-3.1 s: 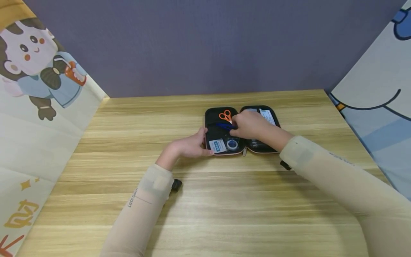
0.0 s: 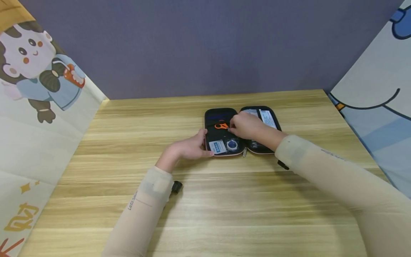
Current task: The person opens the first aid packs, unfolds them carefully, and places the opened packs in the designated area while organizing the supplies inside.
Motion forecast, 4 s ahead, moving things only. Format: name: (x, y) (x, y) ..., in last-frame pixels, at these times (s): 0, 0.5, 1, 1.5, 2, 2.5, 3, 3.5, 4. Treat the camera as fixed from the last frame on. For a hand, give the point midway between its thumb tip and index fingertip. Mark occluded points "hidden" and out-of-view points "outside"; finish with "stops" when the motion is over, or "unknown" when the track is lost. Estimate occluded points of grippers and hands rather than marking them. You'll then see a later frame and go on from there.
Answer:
orange-handled scissors: (225, 126) (224, 126) (221, 126) (218, 124) (219, 124) (222, 124) (225, 123) (218, 121) (220, 120)
right hand: (231, 132) (231, 130) (227, 129) (226, 127) (226, 127) (229, 129) (237, 125) (227, 123) (231, 121)

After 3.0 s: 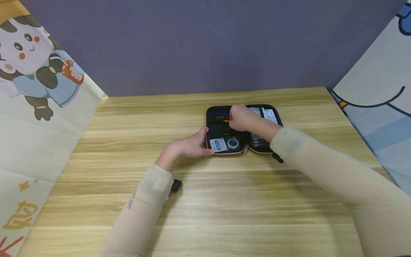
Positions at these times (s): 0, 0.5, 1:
right hand: (238, 123) (228, 121) (231, 119)

